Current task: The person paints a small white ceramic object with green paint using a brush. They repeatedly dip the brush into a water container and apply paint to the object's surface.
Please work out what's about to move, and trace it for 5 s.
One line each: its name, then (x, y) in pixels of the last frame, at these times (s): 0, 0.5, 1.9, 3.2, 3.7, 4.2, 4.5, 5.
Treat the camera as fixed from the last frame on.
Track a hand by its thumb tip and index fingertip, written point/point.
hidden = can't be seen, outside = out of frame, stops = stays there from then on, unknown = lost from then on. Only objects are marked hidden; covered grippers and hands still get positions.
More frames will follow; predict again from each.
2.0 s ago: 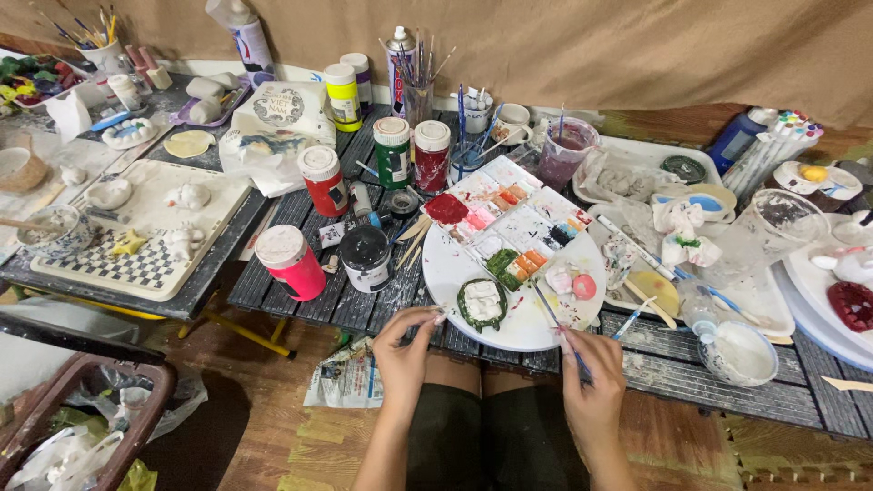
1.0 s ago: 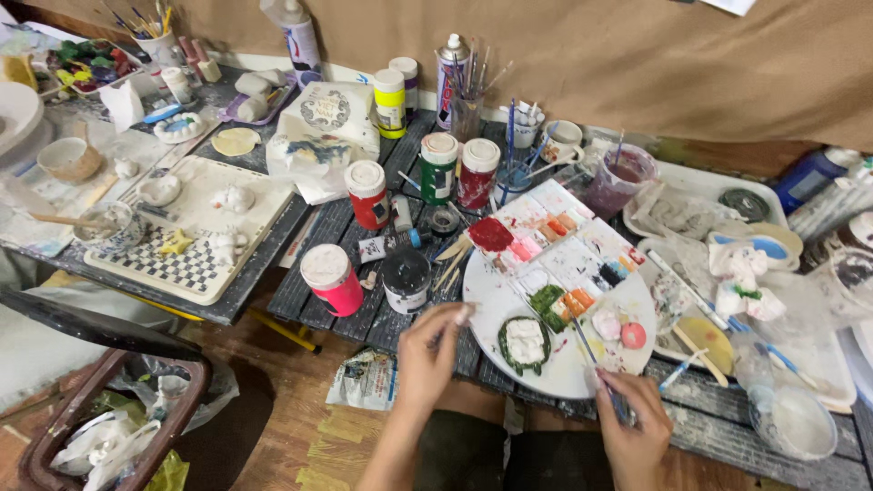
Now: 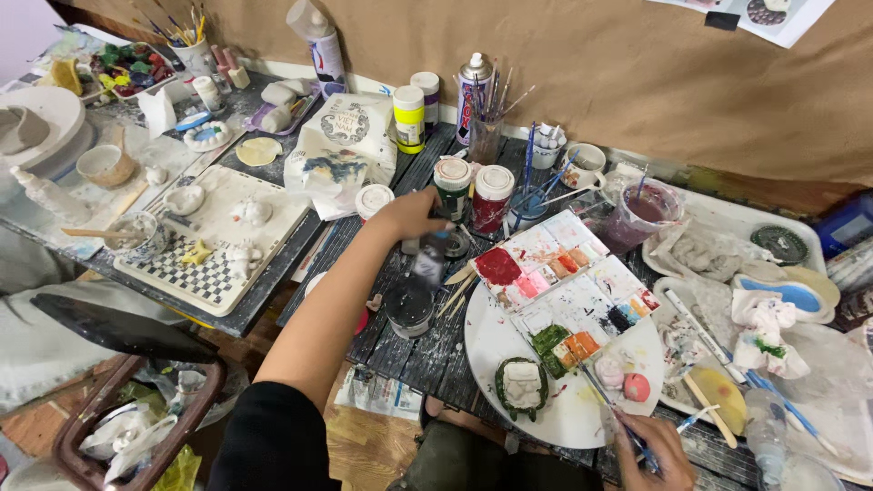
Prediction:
thin blue paintbrush: (614, 413) (613, 414) hidden (604, 394) stops
black and white paint tube with blue neck: (431, 261) (452, 227) (533, 375) (637, 227) (699, 276) (719, 265) (709, 275) (631, 282)
black paint tube cap: (442, 220) (436, 182) (517, 301) (568, 277) (626, 331) (629, 303) (577, 276) (505, 303)
left hand: (447, 231)/(433, 205) (451, 188)/(431, 176) (537, 301)/(539, 295) (597, 290)/(581, 269) (633, 323)/(622, 336) (645, 296)/(642, 314) (577, 286)/(584, 281) (511, 311)/(515, 304)
right hand: (619, 427)/(624, 411) (616, 431)/(624, 417) (566, 418)/(578, 373) (735, 303)/(772, 234) (709, 284)/(648, 229) (728, 240)/(681, 215) (725, 244)/(710, 247) (620, 251)/(620, 269)

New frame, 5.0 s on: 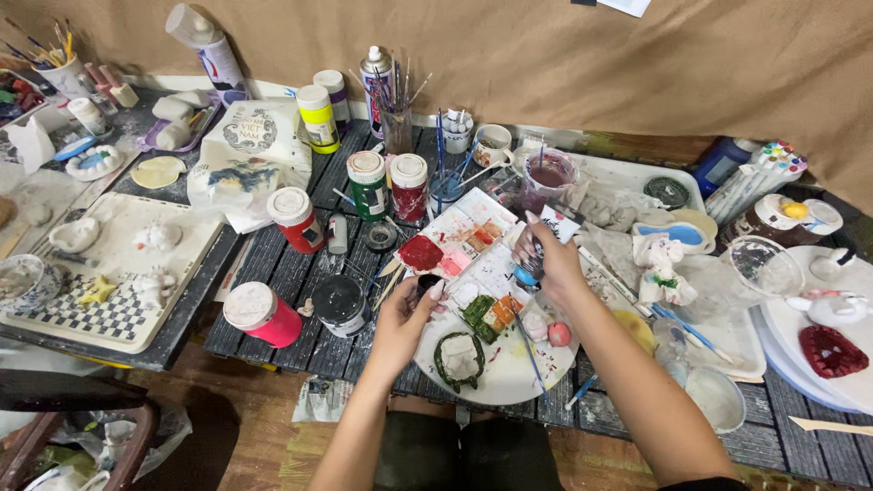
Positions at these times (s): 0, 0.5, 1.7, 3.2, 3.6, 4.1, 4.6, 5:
black paint tube cap: (428, 286) (428, 287) (422, 287) (508, 248) stops
left hand: (437, 293)/(441, 286) (435, 294)/(441, 287) (427, 290)/(436, 285) (531, 277)/(515, 249) stops
right hand: (530, 221)/(533, 238) (518, 235)/(523, 247) (536, 221)/(531, 237) (542, 210)/(534, 236) stops

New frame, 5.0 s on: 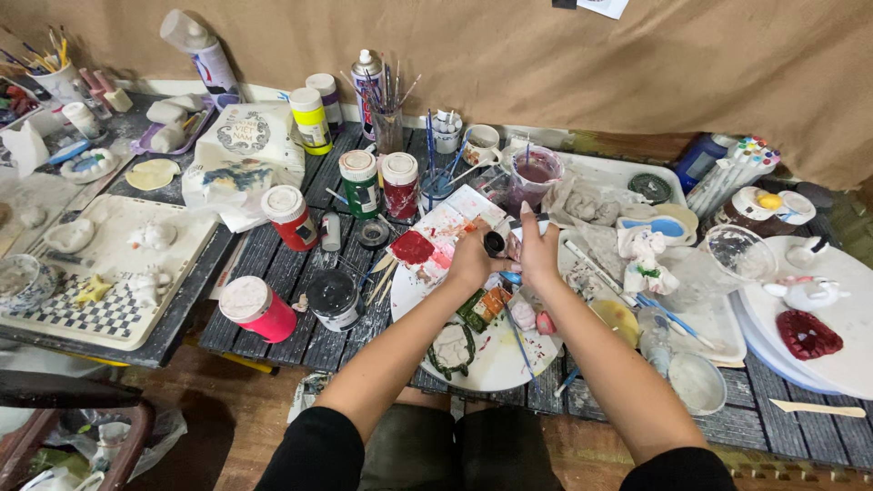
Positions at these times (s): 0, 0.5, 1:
black and white paint tube with blue neck: (518, 245) (525, 237) (583, 252)
black paint tube cap: (494, 243) (496, 230) (443, 240)
left hand: (515, 271)/(500, 246) (524, 259)/(504, 238) (458, 238)/(474, 241)
right hand: (525, 207)/(517, 227) (532, 189)/(522, 214) (627, 230)/(610, 225)

